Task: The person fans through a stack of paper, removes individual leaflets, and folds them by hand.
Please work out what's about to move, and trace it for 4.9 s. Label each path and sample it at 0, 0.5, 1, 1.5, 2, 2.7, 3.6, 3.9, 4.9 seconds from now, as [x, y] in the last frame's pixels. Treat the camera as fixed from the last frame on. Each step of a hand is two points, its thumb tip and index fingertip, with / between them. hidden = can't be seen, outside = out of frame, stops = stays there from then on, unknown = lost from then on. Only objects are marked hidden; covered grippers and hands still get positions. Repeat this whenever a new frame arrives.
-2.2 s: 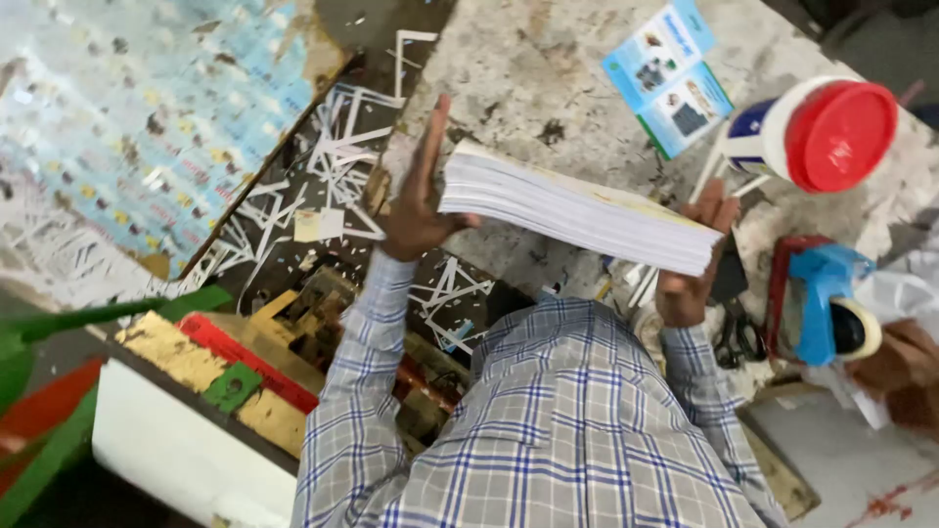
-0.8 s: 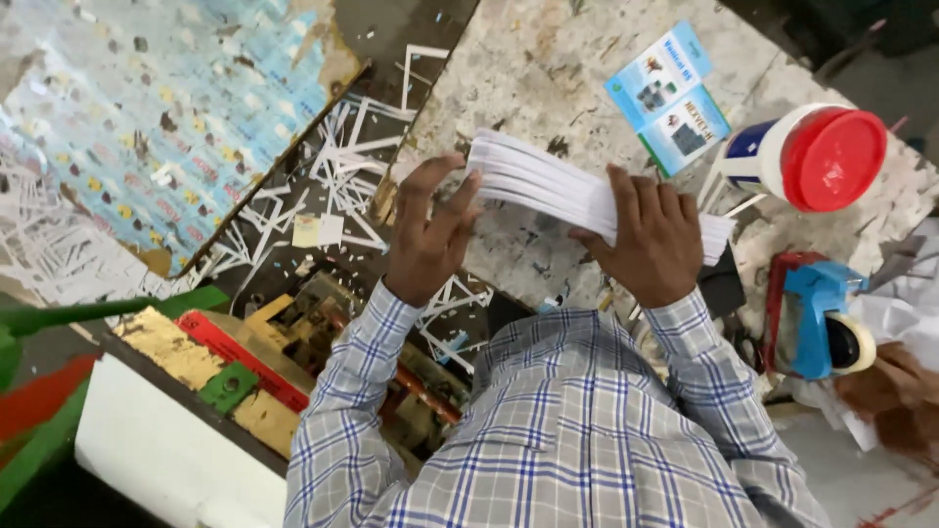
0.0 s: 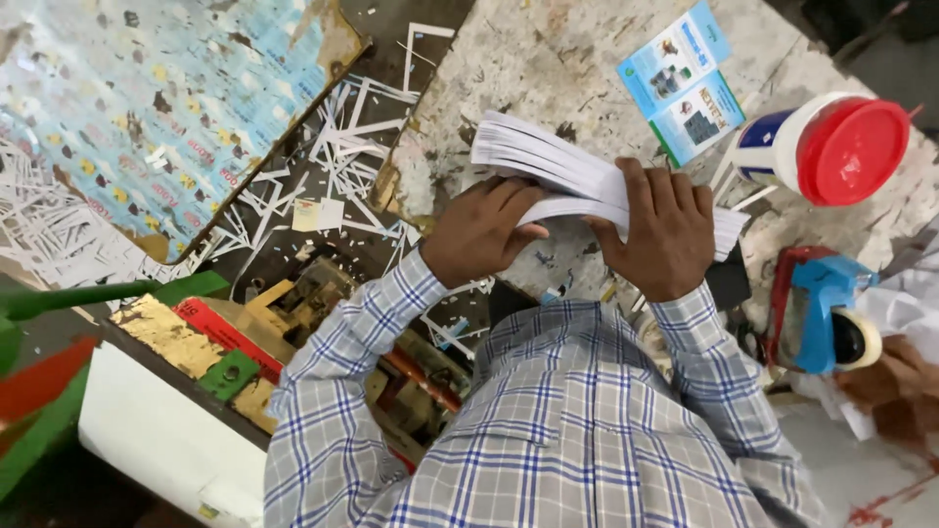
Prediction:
stack of white paper sheets: [605, 188] [611, 190] [610, 190] [603, 182] [602, 169] [608, 168] stops
left hand: [550, 232]/[544, 192] [567, 238]/[549, 196] [568, 220]/[548, 183] [473, 213]/[449, 184] [484, 232]/[472, 217] [487, 216]/[492, 179] [470, 193]/[474, 172] [473, 192]/[470, 163] [476, 181]/[493, 169]
right hand: [588, 214]/[629, 159] [592, 213]/[632, 161] [591, 221]/[628, 168] [585, 207]/[629, 157] [586, 196]/[634, 149] stops

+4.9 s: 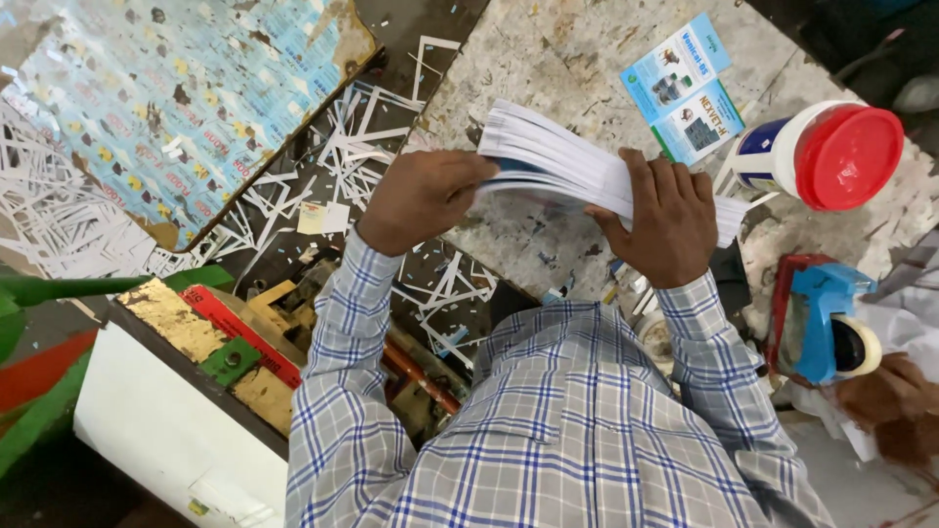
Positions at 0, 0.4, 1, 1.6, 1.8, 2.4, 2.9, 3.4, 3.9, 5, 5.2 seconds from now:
stack of white paper sheets: [607, 179] [608, 184] [604, 196] [602, 190] [603, 188] [603, 187] [604, 188] [609, 198] [607, 198] [581, 191] [583, 195]
left hand: [482, 181]/[498, 170] [497, 180]/[497, 166] [486, 198]/[503, 176] [495, 186]/[505, 168] [491, 193]/[504, 167] [478, 192]/[473, 153] [511, 137]/[514, 103] [544, 29]/outside outside [455, 185]/[462, 164] [462, 200]/[464, 185]
right hand: [589, 210]/[632, 149] [615, 217]/[570, 193] [619, 223]/[566, 217] [628, 214]/[571, 206] [621, 221]/[577, 195] [622, 222]/[572, 199] [615, 221]/[575, 197] [620, 230]/[577, 201] [619, 234]/[575, 203] [593, 226]/[553, 200] [594, 224]/[553, 203]

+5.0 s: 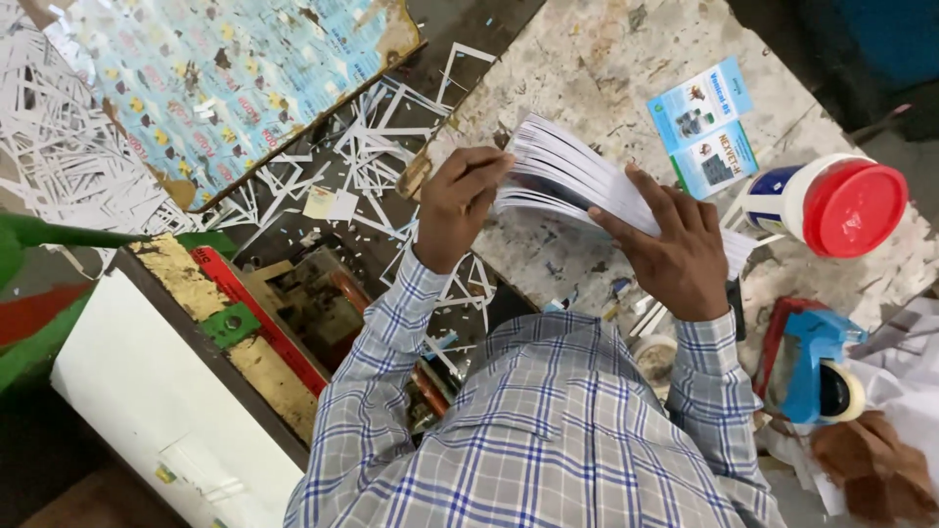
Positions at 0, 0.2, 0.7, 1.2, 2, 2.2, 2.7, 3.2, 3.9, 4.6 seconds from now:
stack of white paper sheets: [619, 199] [621, 204] [620, 213] [617, 213] [621, 213] [623, 212] [619, 213] [620, 218] [617, 225] [620, 217]
left hand: [496, 180]/[508, 160] [501, 195]/[506, 180] [514, 198]/[537, 176] [517, 196]/[530, 174] [489, 191]/[505, 163] [478, 200]/[506, 172] [497, 203]/[520, 179] [523, 189]/[539, 168] [498, 214]/[506, 203] [492, 200]/[496, 185]
right hand: [623, 236]/[590, 206] [624, 234]/[589, 209] [629, 250]/[586, 231] [630, 241]/[588, 221] [616, 246]/[590, 214] [613, 250]/[594, 213] [612, 253]/[589, 223] [618, 260]/[587, 231] [609, 261]/[595, 216] [628, 243]/[592, 214]

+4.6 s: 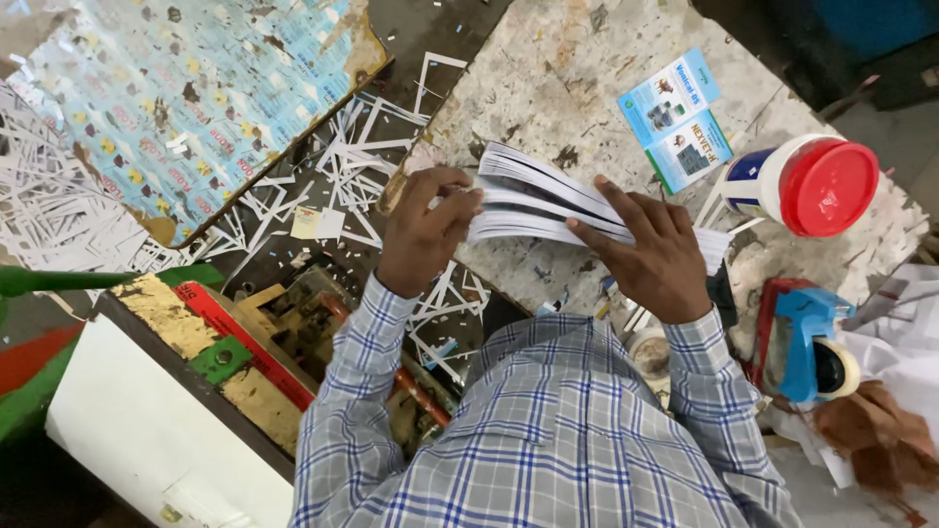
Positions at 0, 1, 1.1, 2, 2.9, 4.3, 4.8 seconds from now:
left hand: [471, 211]/[474, 196] [508, 190]/[525, 163] [509, 193]/[520, 164] [471, 208]/[486, 194] [467, 204]/[483, 187] [495, 209]/[513, 180] [513, 209]/[527, 181]
right hand: [609, 243]/[571, 217] [600, 253]/[570, 224] [599, 256]/[570, 224] [594, 254]/[579, 210] [591, 258]/[572, 214] [600, 255]/[573, 217] [599, 259]/[573, 217]

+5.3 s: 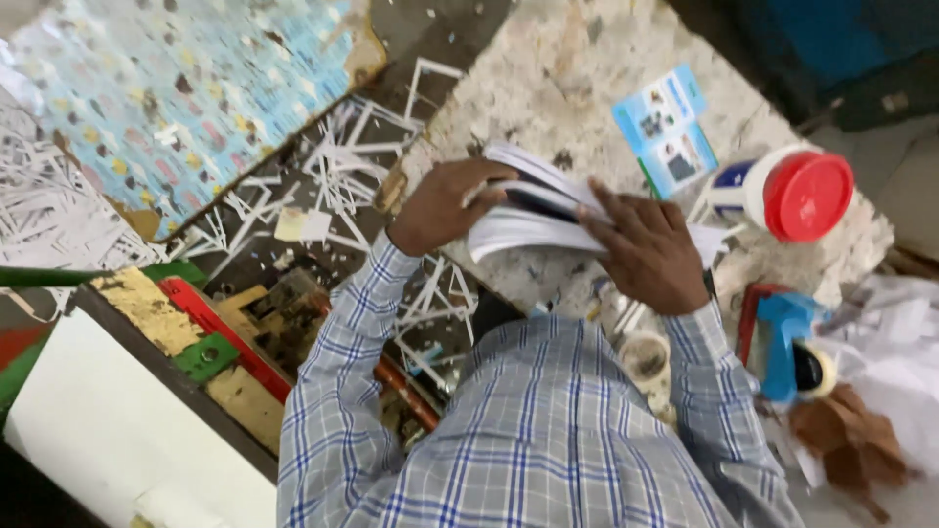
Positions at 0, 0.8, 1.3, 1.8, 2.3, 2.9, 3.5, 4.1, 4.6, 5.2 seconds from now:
stack of white paper sheets: [593, 220] [597, 214] [598, 213] [587, 226] [597, 233] [596, 230] [595, 233] [593, 241] [596, 239] [584, 236]
left hand: [503, 196]/[512, 174] [474, 193]/[485, 162] [479, 186]/[490, 161] [481, 171]/[500, 159] [515, 208]/[545, 183] [520, 194]/[539, 179] [478, 175]/[496, 146] [483, 192]/[526, 166] [488, 172]/[524, 165] [495, 184]/[524, 172]
right hand: [595, 258]/[581, 212] [591, 248]/[577, 200] [595, 248]/[578, 200] [586, 264]/[566, 222] [595, 272]/[567, 228] [598, 270]/[572, 224] [598, 264]/[575, 220] [590, 266]/[573, 227] [593, 266]/[573, 226] [590, 264]/[567, 223]

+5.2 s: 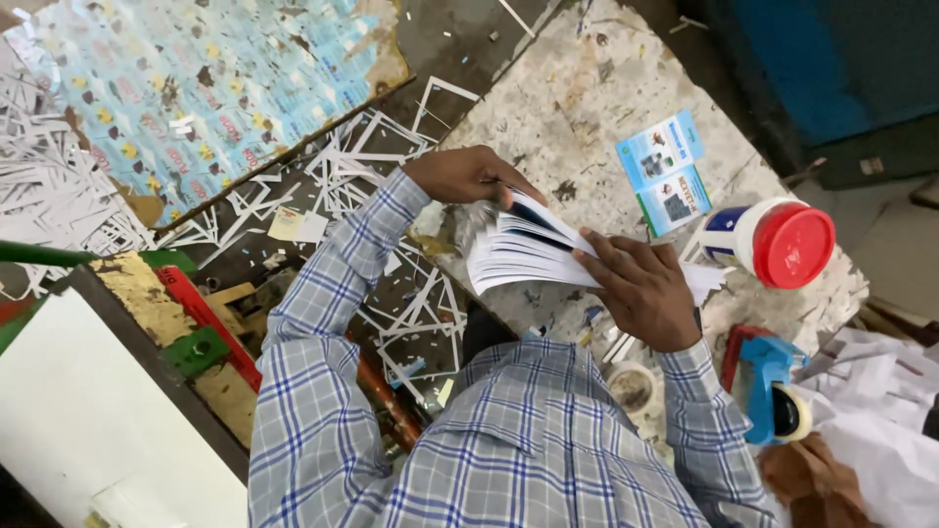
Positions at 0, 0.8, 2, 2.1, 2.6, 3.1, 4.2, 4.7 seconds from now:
left hand: [512, 204]/[540, 195] [519, 213]/[541, 200] [501, 207]/[531, 197] [503, 199]/[535, 200] [516, 201]/[530, 201] [524, 186]/[554, 178] [497, 293]/[512, 178] [521, 254]/[511, 164]
right hand: [597, 288]/[579, 245] [596, 286]/[581, 246] [587, 281]/[577, 240] [587, 283]/[577, 242] [589, 290]/[574, 247] [587, 293]/[575, 248] [620, 301]/[645, 237] [653, 316]/[690, 256]

